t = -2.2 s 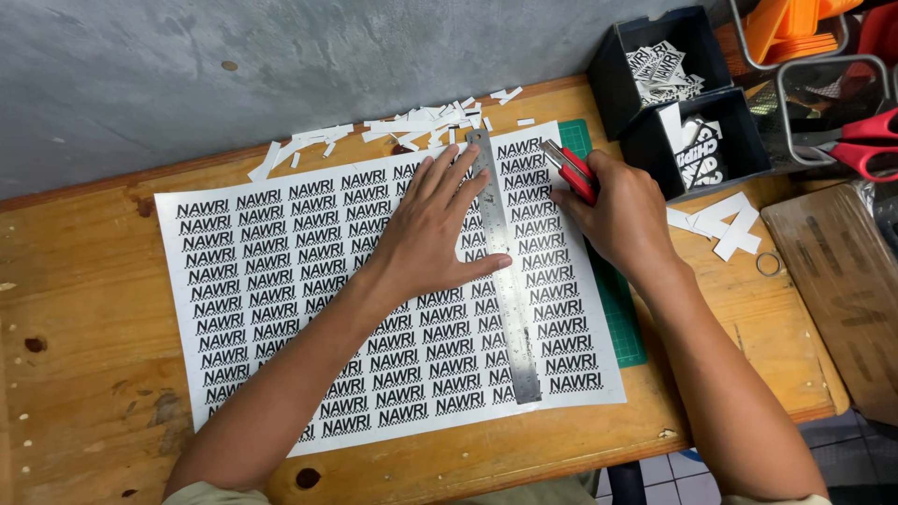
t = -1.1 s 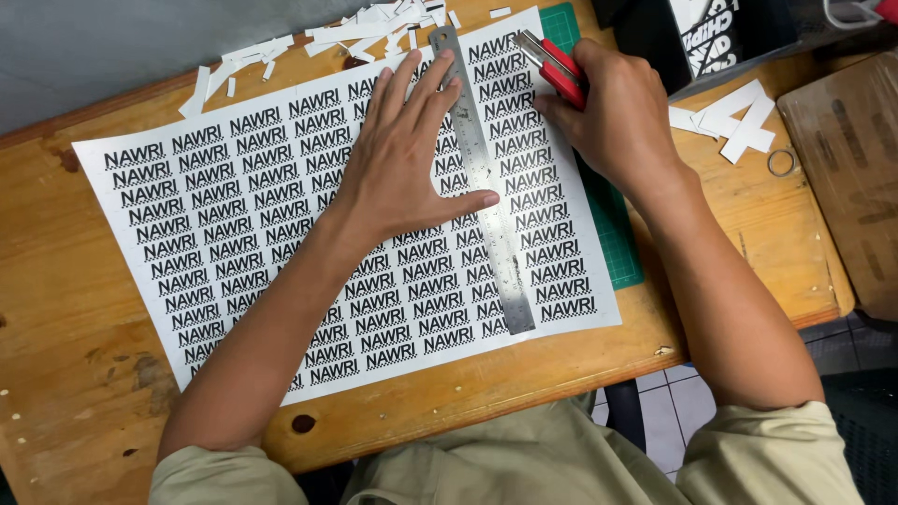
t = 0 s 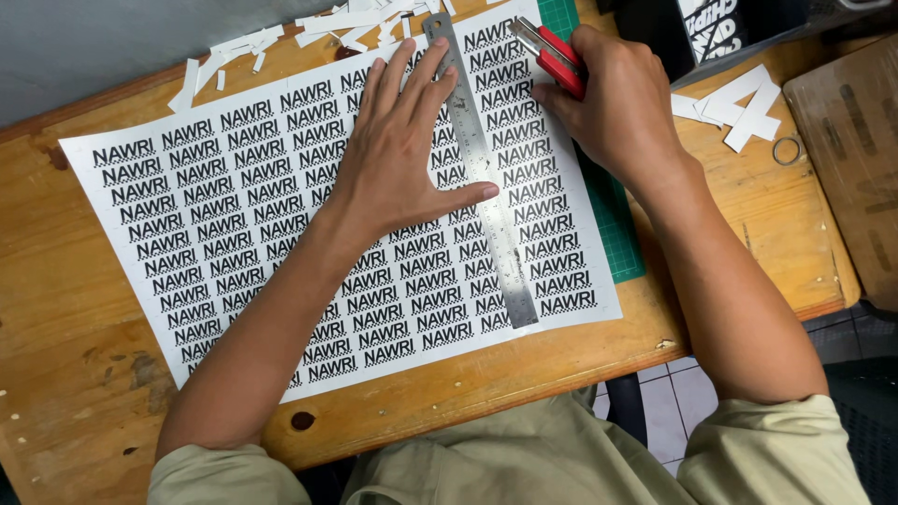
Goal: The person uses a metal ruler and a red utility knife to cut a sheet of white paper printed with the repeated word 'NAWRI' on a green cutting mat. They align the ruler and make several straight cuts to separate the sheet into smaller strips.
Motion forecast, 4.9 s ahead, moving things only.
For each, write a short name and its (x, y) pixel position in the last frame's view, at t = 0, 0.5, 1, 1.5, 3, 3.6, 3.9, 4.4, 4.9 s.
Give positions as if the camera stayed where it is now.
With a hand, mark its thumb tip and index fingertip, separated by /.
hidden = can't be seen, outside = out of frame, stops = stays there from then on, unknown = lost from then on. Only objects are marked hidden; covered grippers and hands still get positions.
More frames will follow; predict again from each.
red utility knife: (553, 58) (553, 57) (553, 57) (554, 58) (552, 59) (517, 272) (524, 278) (525, 278) (514, 277)
right hand: (539, 93)/(581, 81) (542, 87)/(579, 82) (541, 90)/(580, 83) (539, 91)/(580, 84) (542, 92)/(579, 83) (511, 294)/(525, 271) (515, 304)/(540, 283) (512, 303)/(544, 281) (512, 296)/(532, 279)

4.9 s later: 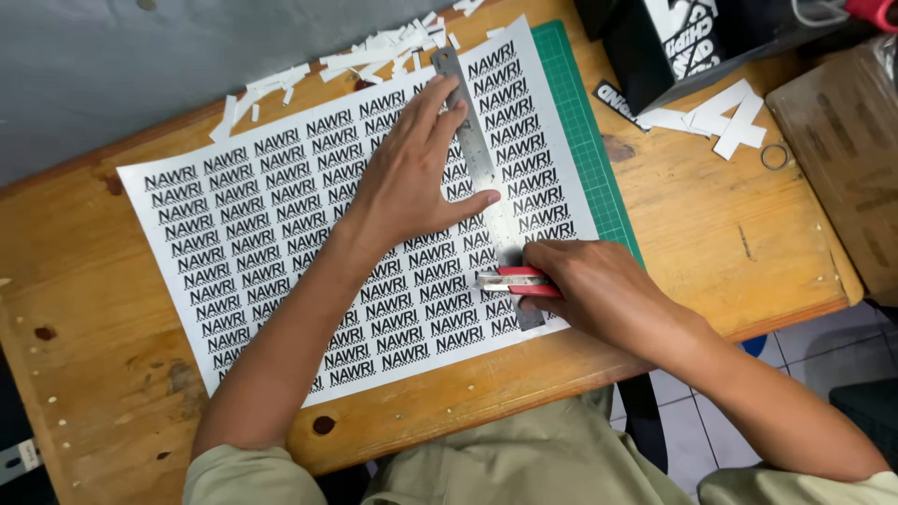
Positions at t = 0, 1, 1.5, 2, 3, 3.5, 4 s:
red utility knife: (523, 282) (513, 274) (514, 276) (540, 226) (483, 77) (480, 78) (475, 77)
white sheet printed with NAWRI: (366, 222) (347, 240) (373, 227) stops
left hand: (499, 197)/(466, 102) (498, 220)/(474, 113) (496, 220)/(475, 117) (501, 230)/(471, 102) (504, 212)/(471, 101) stops
right hand: (522, 301)/(540, 284) (525, 306)/(510, 256) (522, 305)/(509, 251) (519, 261)/(528, 239) (493, 101)/(498, 92) (490, 99)/(495, 89) (497, 95)/(495, 88)

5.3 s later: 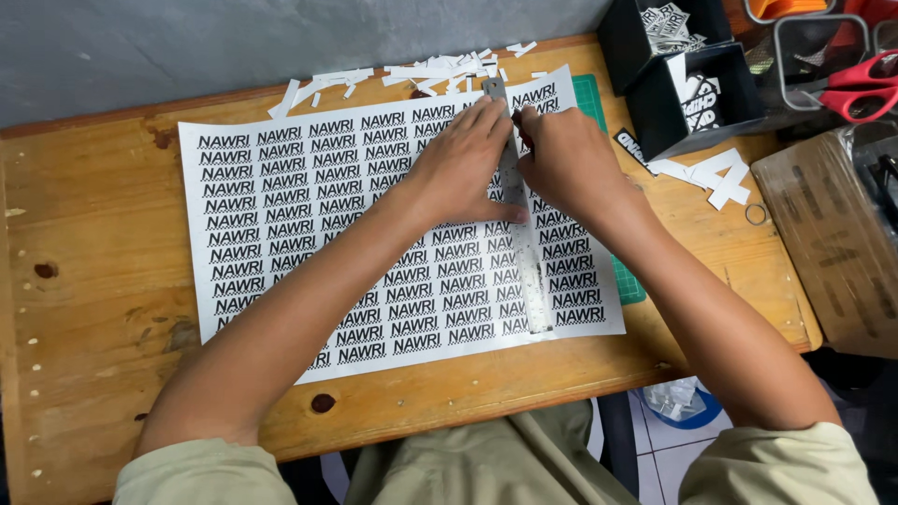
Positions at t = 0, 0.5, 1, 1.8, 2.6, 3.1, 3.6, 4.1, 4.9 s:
red utility knife: (525, 136) (531, 163) (535, 196) (541, 226) (545, 245) (548, 260) (552, 280) (556, 298) (556, 325)
left hand: (529, 226)/(506, 132) (524, 226)/(509, 128) (526, 227)/(508, 130) (526, 228)/(510, 165) (524, 258)/(518, 200) (524, 253)/(522, 220) (526, 269)/(523, 227) (536, 293)/(522, 229) (540, 312)/(525, 228)
right hand: (537, 157)/(530, 141) (548, 187)/(536, 162) (549, 218)/(536, 182) (554, 245)/(544, 203) (564, 280)/(549, 233) (567, 296)/(552, 247) (570, 327)/(560, 268) (571, 352)/(565, 291) (576, 380)/(568, 319)

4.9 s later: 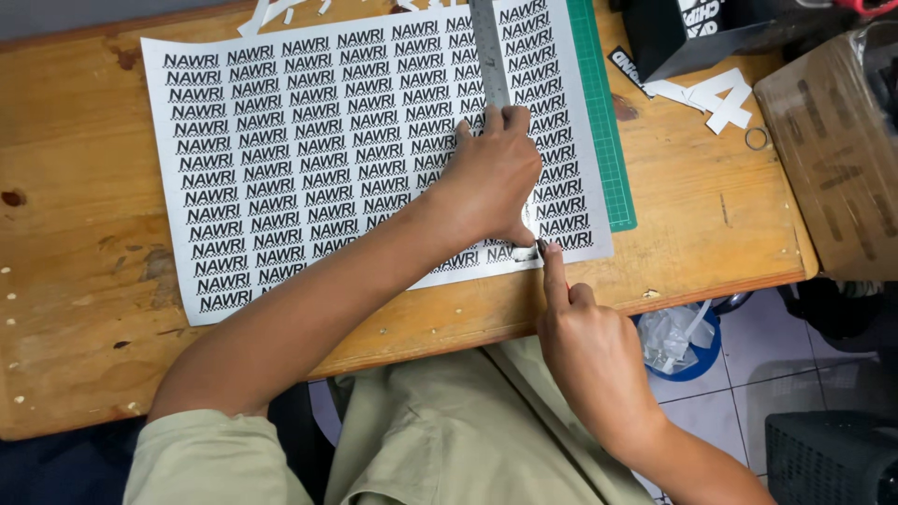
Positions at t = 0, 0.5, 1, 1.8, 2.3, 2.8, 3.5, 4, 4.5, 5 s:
red utility knife: (544, 255) (588, 256) (586, 15) (571, 55) (578, 45) outside (507, 37) (503, 35) (533, 29) outside
white sheet printed with NAWRI: (373, 143) (373, 143) (386, 151) (385, 168) (386, 164) (381, 166) stops
left hand: (530, 247)/(515, 159) (530, 247)/(519, 152) (521, 148)/(512, 62) (510, 161)/(493, 75) (515, 154)/(495, 64) (515, 158)/(493, 63) (511, 157)/(488, 67) (514, 154)/(488, 65) (511, 151)/(486, 70) (509, 147)/(485, 67)
right hand: (564, 311)/(557, 247) (594, 299)/(600, 221) (550, 40)/(593, 16) (555, 88)/(581, 50) (560, 78)/(589, 41) (547, 28)/outside (507, 72)/(515, 18) (504, 72)/(511, 21) (524, 63)/(537, 13) (546, 30)/outside

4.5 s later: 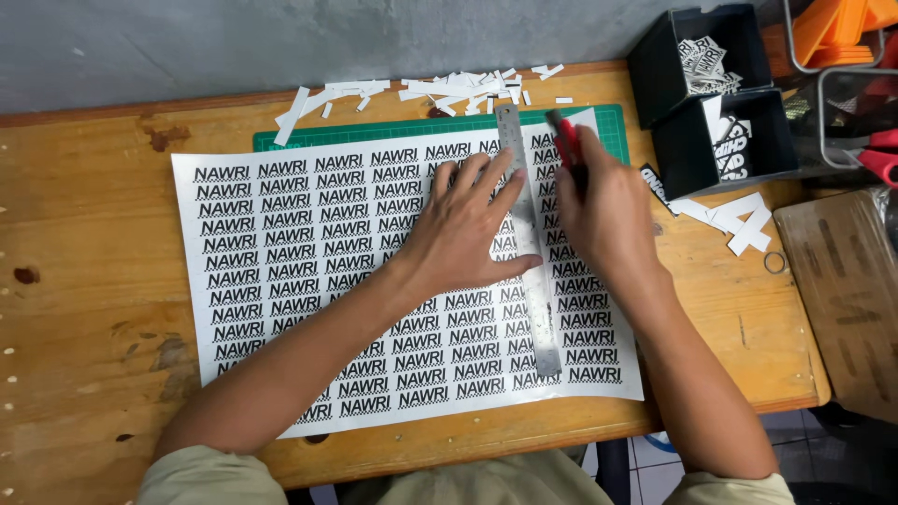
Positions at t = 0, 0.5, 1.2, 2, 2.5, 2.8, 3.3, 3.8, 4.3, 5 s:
metal ruler: (528, 241) (525, 244) (526, 237) (527, 239) (528, 239) (528, 237) (529, 237) (525, 231) (511, 204) (515, 223)
red utility knife: (568, 144) (611, 114) (618, 118) (620, 124) (625, 126) (619, 132) (656, 134) (613, 142) (599, 150) (604, 160)
white sheet printed with NAWRI: (403, 267) (404, 263) (400, 264) (403, 263) (404, 266) (407, 264) (405, 267) (406, 266) (390, 243) (400, 250)
left hand: (540, 262)/(521, 180) (539, 259)/(520, 178) (538, 256)/(525, 169) (540, 256)/(526, 170) (541, 253)/(526, 170) (539, 251)/(524, 173) (539, 251)/(523, 173) (539, 243)/(522, 168) (522, 207)/(510, 134) (523, 269)/(521, 161)
right hand: (557, 175)/(573, 129) (581, 145)/(614, 105) (583, 134)/(612, 114) (585, 143)/(618, 119) (586, 145)/(624, 121) (583, 160)/(625, 125) (608, 159)/(653, 132) (587, 167)/(622, 141) (583, 178)/(609, 150) (590, 182)/(615, 161)

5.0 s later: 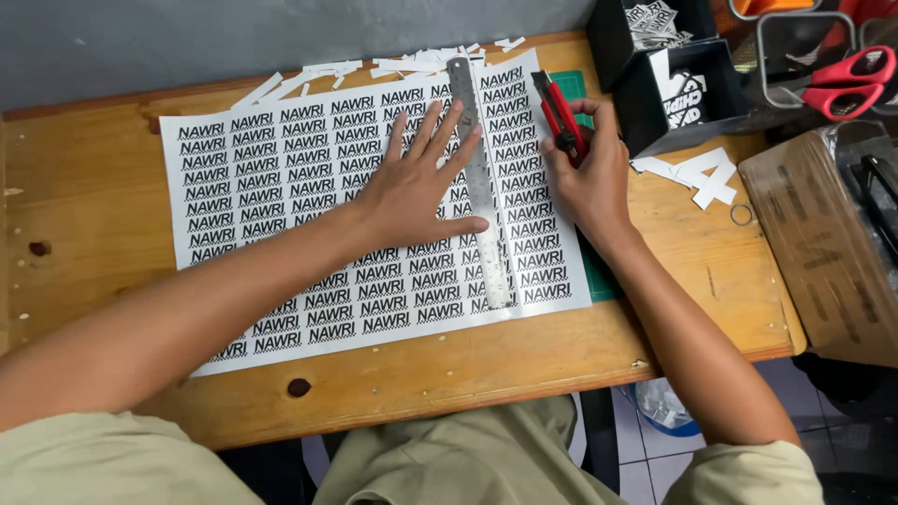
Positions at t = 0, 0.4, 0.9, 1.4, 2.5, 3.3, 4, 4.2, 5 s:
metal ruler: (480, 184) (480, 177) (477, 173) (488, 214) (487, 219) stops
red utility knife: (560, 118) (566, 129) (579, 129) (573, 136) (614, 162) (524, 302) (520, 316) (524, 324) (578, 96)
white sheet printed with NAWRI: (372, 213) (364, 193) (365, 194) (365, 190) (365, 196) (338, 206) stops
narrow NAWRI paper strip: hidden hidden hidden hidden hidden hidden (523, 181) (523, 181) (538, 157)
left hand: (490, 227)/(483, 125) (489, 210)/(475, 138) (489, 205)/(472, 128) (499, 250)/(485, 172) (509, 298)/(494, 208) (510, 297)/(494, 209) (507, 297)/(495, 235) (507, 296)/(494, 234) (502, 211)/(509, 189)
right hand: (549, 140)/(571, 118) (554, 149)/(576, 116) (563, 152)/(587, 130) (565, 160)/(581, 136) (598, 192)/(641, 115) (542, 354)/(532, 287) (540, 383)/(529, 310) (542, 386)/(529, 314) (553, 129)/(581, 113)

